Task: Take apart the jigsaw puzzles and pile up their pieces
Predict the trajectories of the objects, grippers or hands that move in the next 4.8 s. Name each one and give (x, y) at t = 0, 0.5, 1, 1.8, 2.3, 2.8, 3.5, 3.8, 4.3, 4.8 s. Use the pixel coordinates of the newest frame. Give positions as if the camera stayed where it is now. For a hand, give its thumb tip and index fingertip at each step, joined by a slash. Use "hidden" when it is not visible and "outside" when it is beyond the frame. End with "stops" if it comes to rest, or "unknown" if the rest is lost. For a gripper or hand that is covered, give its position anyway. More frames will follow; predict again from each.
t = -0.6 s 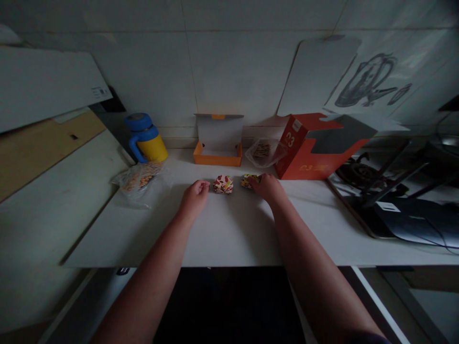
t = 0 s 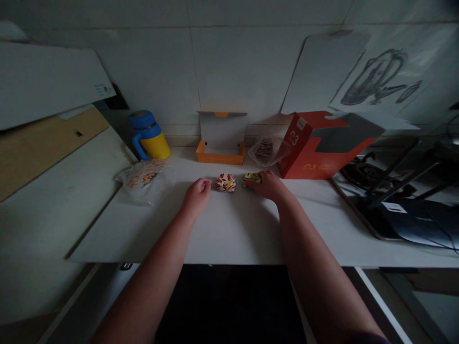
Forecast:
yellow-green stack of puzzle pieces: (252, 180) (252, 180) (252, 180) (258, 184) (254, 186) (254, 188) (252, 196) (249, 208) (250, 213) (254, 213)
left hand: (210, 182)/(212, 183) (211, 182)/(212, 183) (211, 182)/(212, 183) (212, 182)/(213, 183) (212, 182)/(212, 183) (212, 183)/(212, 183) (237, 200)/(236, 194) (239, 212)/(247, 207) (239, 205)/(247, 201) (243, 216)/(258, 210)
right hand: (247, 182)/(258, 177) (245, 185)/(255, 175) (246, 186)/(256, 175) (253, 183)/(265, 181) (251, 193)/(252, 180) (255, 194)/(259, 182) (256, 204)/(252, 189) (253, 212)/(246, 199) (244, 218)/(247, 198) (251, 212)/(248, 198)

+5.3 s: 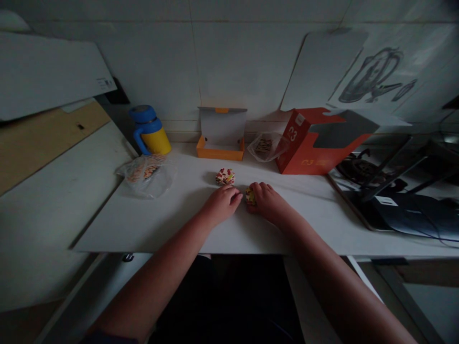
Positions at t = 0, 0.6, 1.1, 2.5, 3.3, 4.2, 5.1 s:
yellow-green stack of puzzle pieces: (251, 197) (247, 195) (244, 194) stops
left hand: (241, 195)/(241, 199) (251, 197)/(243, 198) (246, 198)/(241, 200) (237, 203)/(242, 179) (240, 202)/(247, 189) stops
right hand: (251, 205)/(250, 192) (247, 204)/(246, 191) (243, 202)/(247, 191) (243, 201)/(240, 184) (246, 198)/(246, 180) (247, 200)/(249, 182) (253, 191)/(247, 182)

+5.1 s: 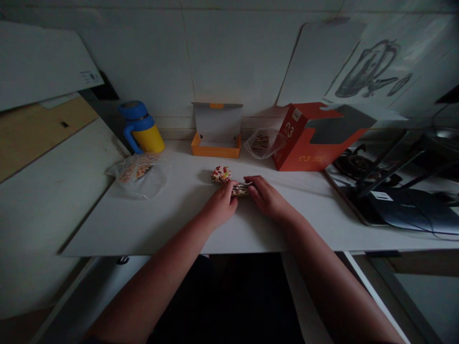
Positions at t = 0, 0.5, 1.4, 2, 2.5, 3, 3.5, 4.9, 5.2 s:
right hand: (250, 189)/(244, 180) (251, 189)/(245, 188) (245, 186)/(241, 186) (253, 182)/(246, 179) (251, 182)/(253, 180) (252, 186)/(248, 183) (251, 185)/(244, 183) (250, 185)/(245, 182) (250, 188)/(248, 185)

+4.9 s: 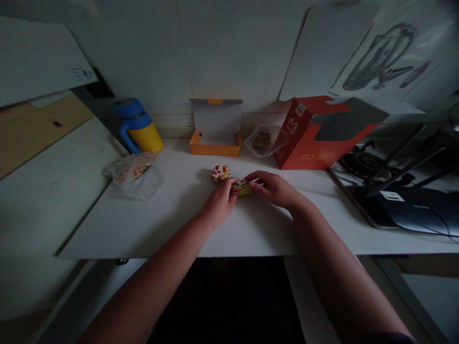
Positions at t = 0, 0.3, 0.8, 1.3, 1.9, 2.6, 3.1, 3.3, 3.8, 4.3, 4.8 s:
right hand: (250, 185)/(245, 182) (251, 189)/(248, 185) (256, 197)/(254, 191) (257, 192)/(257, 193) (261, 198)/(262, 198) (246, 197)/(254, 194) (247, 196)/(248, 186) (247, 196)/(247, 186) (250, 195)/(239, 186) (259, 189)/(247, 180) (261, 188)/(255, 185)

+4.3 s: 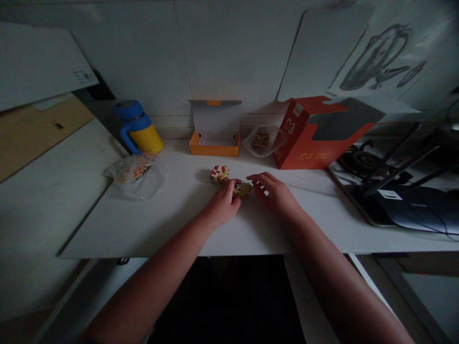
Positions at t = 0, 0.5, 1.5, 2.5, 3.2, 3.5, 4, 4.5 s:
right hand: (258, 189)/(245, 180) (259, 187)/(253, 185) (258, 189)/(251, 184) (257, 190)/(250, 187) (259, 186)/(259, 186) (259, 184)/(260, 183) (258, 185)/(257, 181) (253, 189)/(250, 186)

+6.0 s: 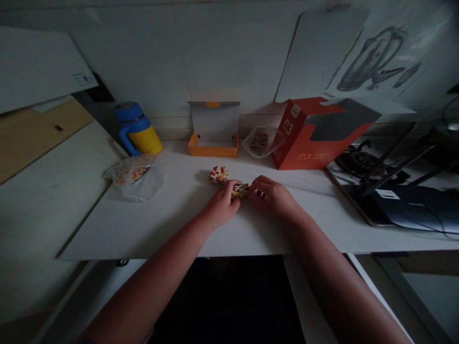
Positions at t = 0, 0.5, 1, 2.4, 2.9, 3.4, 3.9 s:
yellow-green stack of puzzle pieces: (240, 190) (240, 187) (221, 168) stops
red-and-white stack of puzzle pieces: (219, 175) (219, 175) (219, 175) (222, 184) (221, 184) (220, 182) (221, 178)
left hand: (237, 199)/(241, 184) (240, 196)/(239, 180) (205, 170)/(210, 175) (226, 189)/(219, 176) (224, 190)/(217, 175) (224, 189)/(217, 173) (213, 173)/(216, 167)
right hand: (251, 194)/(249, 194) (242, 195)/(242, 185) (221, 163)/(223, 170) (222, 169)/(229, 173) (220, 171)/(228, 173) (217, 173)/(225, 168) (216, 183)/(221, 165)

